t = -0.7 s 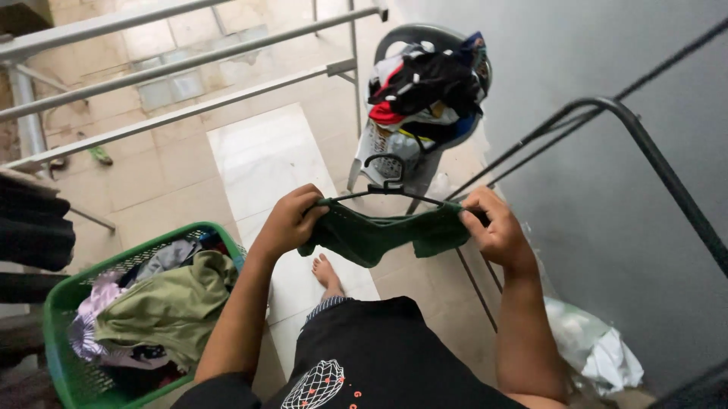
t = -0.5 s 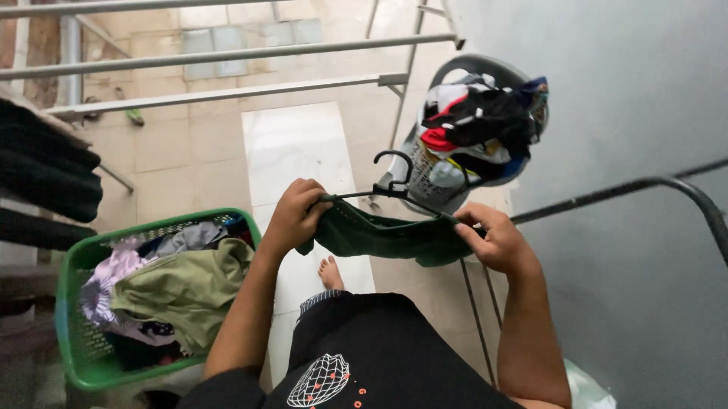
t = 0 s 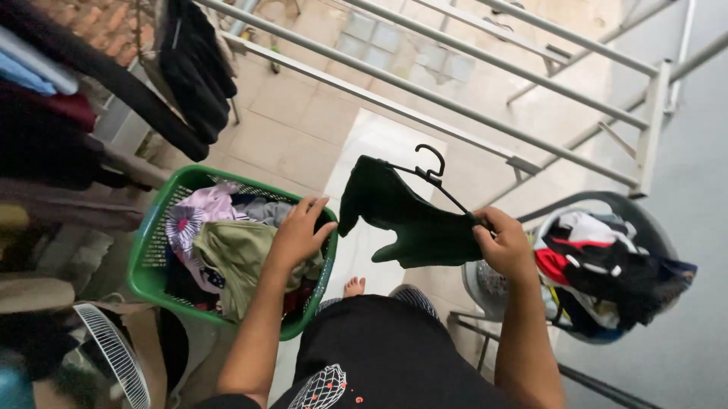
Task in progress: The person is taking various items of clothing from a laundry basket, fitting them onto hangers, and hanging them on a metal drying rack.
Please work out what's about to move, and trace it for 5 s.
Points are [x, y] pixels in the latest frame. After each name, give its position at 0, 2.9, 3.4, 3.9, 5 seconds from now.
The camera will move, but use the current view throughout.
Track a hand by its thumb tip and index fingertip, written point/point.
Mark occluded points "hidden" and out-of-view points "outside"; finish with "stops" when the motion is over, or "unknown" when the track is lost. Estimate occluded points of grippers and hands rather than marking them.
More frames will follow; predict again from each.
dark green shirt: [409, 224] [235, 101] stops
black plastic hanger: [429, 177] [173, 5] hidden hidden hidden
black, red and white shirt: [597, 264] [597, 264] [597, 264] [597, 264] [564, 329]
right hand: [478, 225]/[468, 221] [430, 190]/[425, 188] [446, 302]/[441, 301] [602, 304]/[605, 293] outside/[710, 407]

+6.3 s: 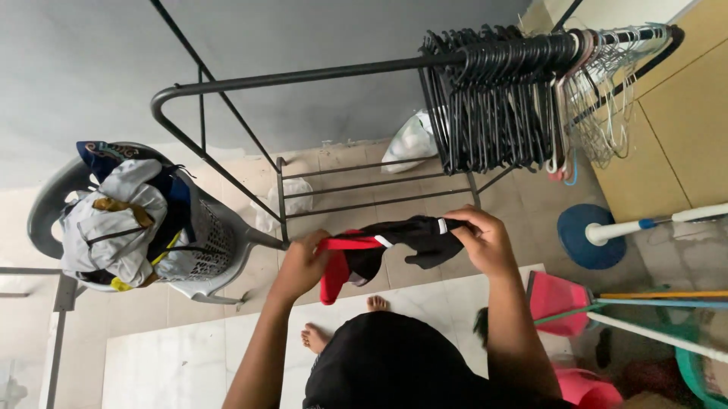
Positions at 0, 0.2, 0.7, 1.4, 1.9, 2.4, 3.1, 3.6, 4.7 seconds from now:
black, red and white shirt: [389, 244] [386, 246] [363, 289] [352, 271] [353, 260] [352, 258] [286, 274] [235, 329] outside
black plastic hanger: hidden hidden [448, 102] [413, 179] [414, 191] [377, 220] [315, 236] [223, 297] outside
left hand: [333, 253]/[333, 245] [343, 244]/[353, 233] [367, 273]/[354, 282] [350, 275]/[341, 272] [347, 251]/[339, 251] [303, 260]/[299, 254] [182, 342]/[175, 329] outside outside
right hand: [450, 225]/[441, 218] [450, 235]/[443, 231] [456, 136]/[460, 122] [420, 175]/[413, 175] [431, 185]/[415, 182] [370, 227]/[369, 219] [317, 237]/[318, 232] [235, 296]/[231, 291] outside

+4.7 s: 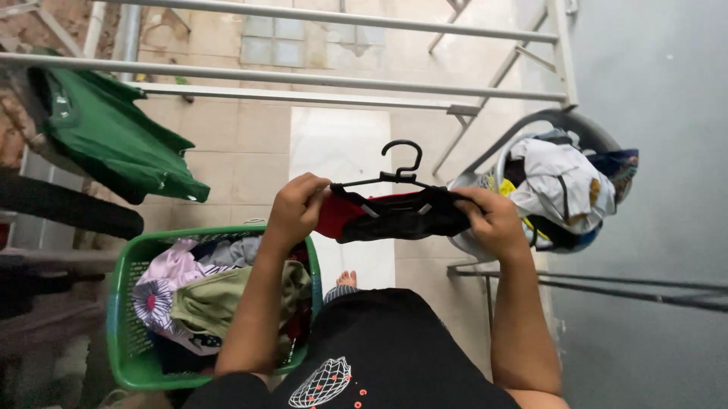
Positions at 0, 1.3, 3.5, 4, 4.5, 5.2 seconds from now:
black, red and white shirt: [389, 216] [248, 172] [134, 131] [134, 131] [134, 131] hidden
black plastic hanger: [398, 177] [174, 103] [30, 68] hidden hidden hidden
gray shirt with mustard collar: [560, 184] [560, 184] [560, 184] [560, 184] [570, 177] [594, 188]
left hand: [327, 189]/[332, 189] [202, 192]/[189, 188] unknown
right hand: [460, 202]/[450, 193] [208, 111]/[198, 114] [383, 188]/[382, 191] [442, 249]/[437, 248] [585, 211]/[593, 207] [592, 216]/[609, 216]

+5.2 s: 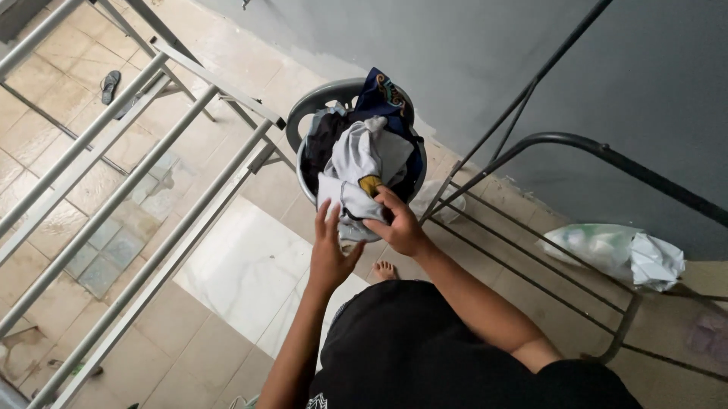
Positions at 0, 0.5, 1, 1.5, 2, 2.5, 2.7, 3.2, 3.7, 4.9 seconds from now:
gray shirt with mustard collar: [362, 173] [380, 238] [453, 334] [515, 382] [516, 368] [489, 364] [448, 350] [427, 340] [461, 341] [449, 343]
left hand: [363, 244]/[339, 207] [373, 309]/[388, 296] [426, 334]/[423, 332] [505, 399]/[527, 405] [500, 382]/[517, 383] [497, 401]/[511, 396] [480, 392]/[488, 391] [451, 372]/[456, 367] [480, 382]/[489, 377] [466, 384]/[477, 384]
right hand: [364, 224]/[375, 209] [405, 285]/[411, 276] [510, 353]/[514, 332] outside outside outside outside outside outside outside

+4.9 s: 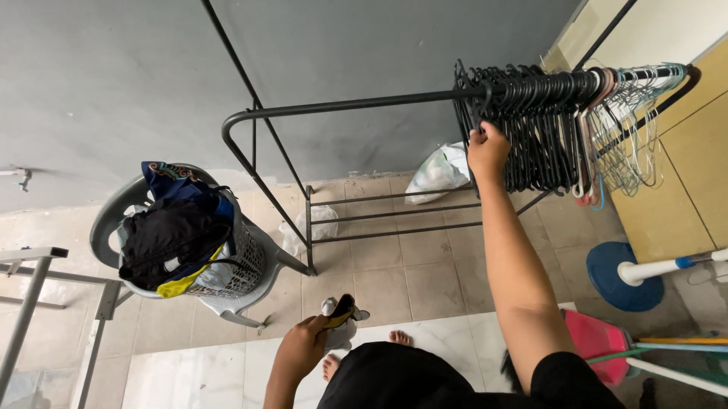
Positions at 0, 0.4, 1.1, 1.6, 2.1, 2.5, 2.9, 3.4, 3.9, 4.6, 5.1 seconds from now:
gray shirt with mustard collar: [340, 320] [346, 318] [311, 282] [318, 243] [340, 251] [358, 248] [368, 235] [377, 246] [366, 241] [368, 224] [353, 242]
black plastic hanger: [478, 119] [471, 138] [450, 202] [448, 200] [426, 215] [436, 199] [435, 189] [394, 194] [343, 169] [354, 163] [324, 187]
left hand: [318, 333]/[328, 327] [321, 327]/[328, 325] [308, 262]/[322, 250] [316, 213]/[323, 202] [303, 206]/[306, 195] [304, 216]/[306, 202] [305, 211]/[305, 201] [337, 217]/[336, 208] [292, 202]/[291, 201] [273, 219]/[272, 200] [274, 235]/[274, 227]
right hand: [476, 131]/[482, 123] [467, 144]/[470, 131] [473, 195]/[466, 183] [488, 186]/[490, 159] [429, 218]/[424, 206] [441, 202]/[436, 192] [437, 195]/[427, 181] [405, 191]/[402, 175] [438, 176]/[438, 175] [456, 161]/[452, 160] [420, 168]/[417, 167]

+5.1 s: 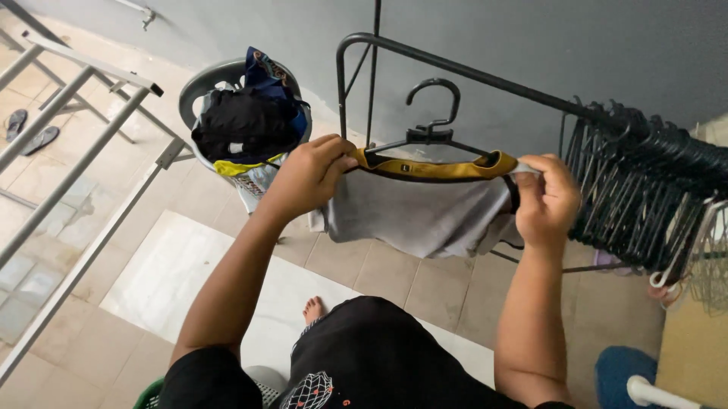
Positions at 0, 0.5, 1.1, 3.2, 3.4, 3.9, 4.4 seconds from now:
gray shirt with mustard collar: [419, 204] [321, 238] [150, 293] outside outside outside outside
black plastic hanger: [429, 135] [310, 196] [101, 244] outside outside outside outside
left hand: [355, 159]/[357, 152] [257, 229]/[252, 226] [246, 383]/[233, 388] [213, 346]/[222, 354] [187, 357]/[189, 368] [161, 383]/[165, 371] [224, 392]/[240, 386]
right hand: [523, 167]/[520, 166] [380, 198]/[370, 203] [189, 228]/[176, 224] outside outside outside [191, 366]/[190, 367]

